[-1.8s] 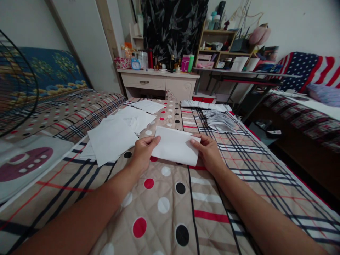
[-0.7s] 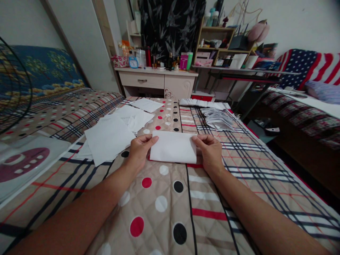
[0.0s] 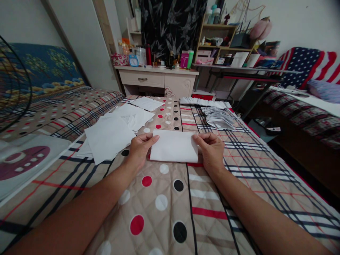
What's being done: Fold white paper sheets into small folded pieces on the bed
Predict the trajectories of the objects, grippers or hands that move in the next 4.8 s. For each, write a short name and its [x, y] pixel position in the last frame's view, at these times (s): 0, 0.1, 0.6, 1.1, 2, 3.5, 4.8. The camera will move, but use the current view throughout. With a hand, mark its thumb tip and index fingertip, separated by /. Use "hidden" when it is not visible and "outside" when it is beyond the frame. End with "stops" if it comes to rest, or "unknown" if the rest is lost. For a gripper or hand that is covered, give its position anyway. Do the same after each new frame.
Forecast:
white paper sheet: [174, 146] [174, 146] [174, 146] [173, 147] [171, 154] [171, 156] [174, 156]
left hand: [160, 137]/[157, 137] [160, 138]/[157, 138] [160, 137]/[156, 137] [160, 137]/[154, 138] [159, 145]/[163, 140] [160, 169]/[168, 149] [169, 148]/[167, 136]
right hand: [194, 135]/[198, 138] [194, 135]/[198, 138] [194, 135]/[197, 139] [193, 136]/[198, 140] [190, 148]/[188, 148] [156, 214]/[171, 167] [179, 150]/[181, 143]

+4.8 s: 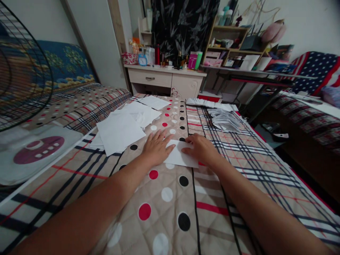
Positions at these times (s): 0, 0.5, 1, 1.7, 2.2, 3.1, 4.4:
white paper sheet: [179, 154] [185, 135] [175, 123] [169, 123] [169, 121] [181, 119] [182, 135]
left hand: [175, 145]/[173, 134] [168, 133]/[162, 122] [178, 137]/[175, 140] [178, 141]/[178, 146] [174, 138]/[174, 143] [160, 128]/[163, 133] [172, 139]/[171, 125]
right hand: [185, 148]/[186, 142] [190, 136]/[193, 138] [193, 127]/[191, 130] [179, 136]/[180, 146] [179, 138]/[179, 145] [190, 134]/[192, 142] [189, 137]/[190, 128]

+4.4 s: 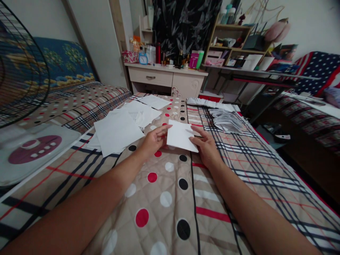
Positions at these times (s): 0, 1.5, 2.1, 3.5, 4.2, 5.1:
white paper sheet: [182, 136] [177, 140] [180, 140] [179, 141] [179, 142] [176, 149]
left hand: [172, 141]/[171, 126] [171, 135]/[165, 142] [170, 136]/[168, 136] [171, 136]/[166, 137] [170, 136]/[166, 138] [167, 143]/[170, 141]
right hand: [190, 139]/[190, 129] [185, 139]/[183, 140] [189, 137]/[196, 141] [189, 137]/[196, 141] [189, 137]/[196, 142] [187, 145]/[188, 145]

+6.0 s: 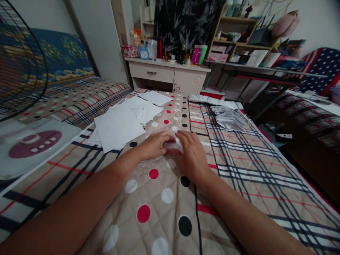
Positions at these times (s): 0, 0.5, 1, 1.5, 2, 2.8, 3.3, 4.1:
white paper sheet: [175, 145] [179, 145] [176, 147] [183, 134] [191, 119] [191, 121] [196, 119] [181, 116]
left hand: [172, 150]/[175, 143] [170, 150]/[175, 143] [174, 157]/[175, 143] [173, 135]/[168, 122] [193, 126]/[190, 131] [187, 130]/[187, 133] [180, 125]/[180, 127] [184, 124]/[180, 128]
right hand: [174, 150]/[174, 137] [153, 183]/[170, 148] [183, 145]/[188, 131] [188, 129]/[190, 130] [201, 122]/[200, 125] [191, 126]/[192, 131] [196, 124]/[198, 133] [201, 125]/[204, 134]

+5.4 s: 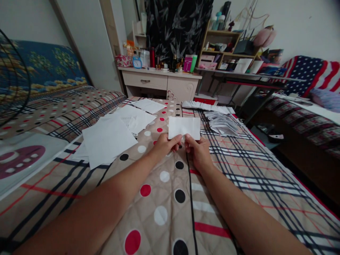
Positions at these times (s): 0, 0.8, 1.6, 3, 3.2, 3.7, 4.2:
white paper sheet: [184, 127] [188, 129] [180, 149] [178, 152] [177, 154] [184, 151] [182, 142]
left hand: [185, 135]/[180, 144] [178, 132]/[176, 144] [178, 133]/[173, 143] [179, 141]/[178, 143] [179, 143]/[179, 146] [174, 140]/[171, 146] [176, 137]/[173, 135]
right hand: [185, 135]/[186, 142] [192, 132]/[191, 146] [182, 139]/[184, 143] [186, 141]/[185, 141] [182, 145]/[183, 147] [189, 142]/[192, 146] [190, 135]/[189, 138]

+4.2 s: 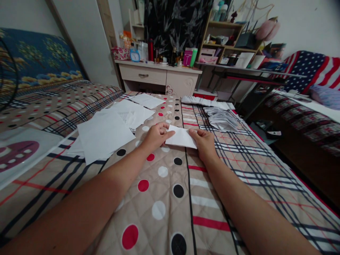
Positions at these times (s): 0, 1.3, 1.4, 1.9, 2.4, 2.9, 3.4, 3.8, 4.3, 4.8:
white paper sheet: [181, 137] [177, 127] [177, 127] [178, 128] [177, 132] [183, 129] [179, 133] [170, 124] [174, 131] [175, 130]
left hand: [175, 133]/[171, 130] [168, 127]/[167, 121] [169, 127]/[167, 121] [168, 128]/[167, 122] [166, 121]/[169, 123] [172, 129]/[171, 125] [171, 134]/[169, 132] [165, 127]/[163, 127] [165, 127]/[163, 129] [166, 133]/[164, 130]
right hand: [189, 130]/[188, 134] [192, 130]/[190, 122] [192, 131]/[190, 122] [190, 135]/[191, 121] [189, 130]/[188, 128] [195, 126]/[193, 127] [191, 129]/[195, 124] [185, 140]/[177, 132] [186, 141]/[178, 144] [194, 139]/[184, 134]

